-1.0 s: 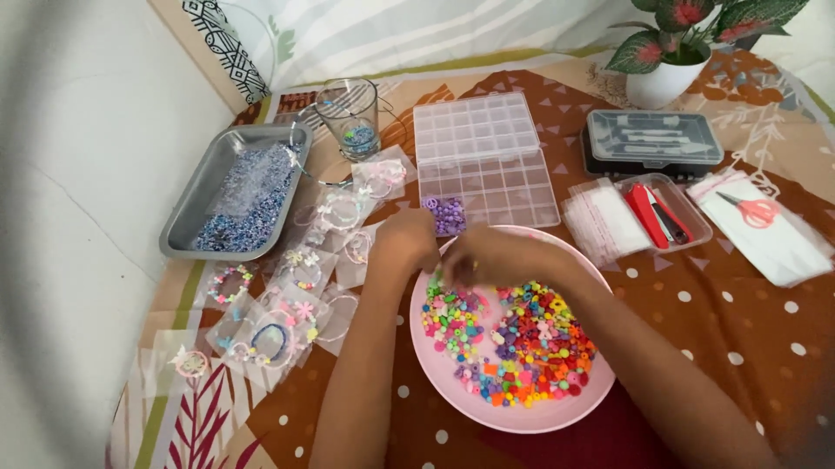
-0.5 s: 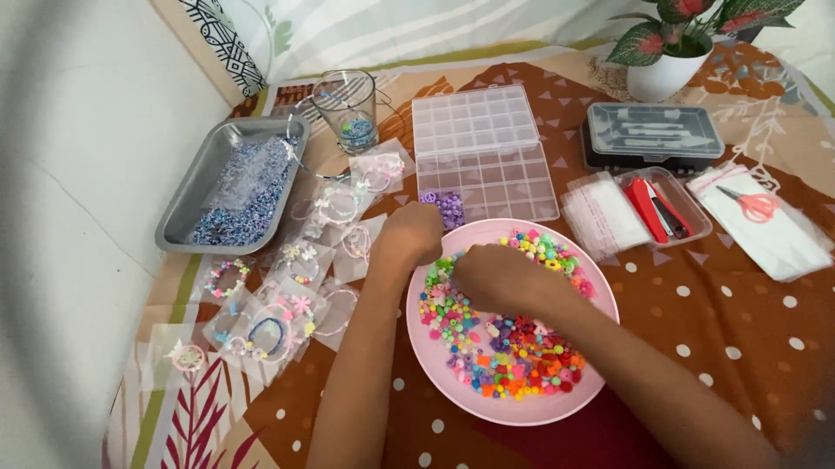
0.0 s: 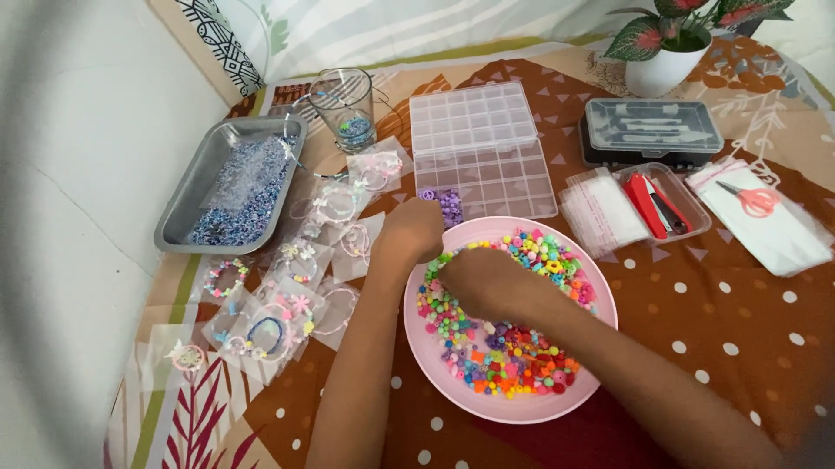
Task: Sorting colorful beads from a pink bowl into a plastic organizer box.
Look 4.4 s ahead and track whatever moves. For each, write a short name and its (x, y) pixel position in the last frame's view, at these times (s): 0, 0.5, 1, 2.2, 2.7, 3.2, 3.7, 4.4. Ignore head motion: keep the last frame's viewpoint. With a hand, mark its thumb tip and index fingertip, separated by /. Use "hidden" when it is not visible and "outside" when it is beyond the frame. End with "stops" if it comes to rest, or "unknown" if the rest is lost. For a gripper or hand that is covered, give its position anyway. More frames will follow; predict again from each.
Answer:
small bunch of purple beads: hidden hidden hidden hidden hidden (445, 189) (447, 171) (437, 194)
left hand: (434, 235)/(436, 237) (436, 240)/(435, 238) (520, 303)/(516, 288) (505, 295)/(510, 276) (515, 285)/(513, 278) (417, 202)/(421, 194) (429, 192)/(432, 181) (418, 198)/(419, 190)
right hand: (468, 295)/(461, 294) (474, 322)/(469, 322) (534, 225)/(533, 223) (516, 209)/(508, 211) (475, 198)/(473, 195) (447, 190)/(445, 190) (454, 175)/(443, 171) (442, 201)/(439, 200)

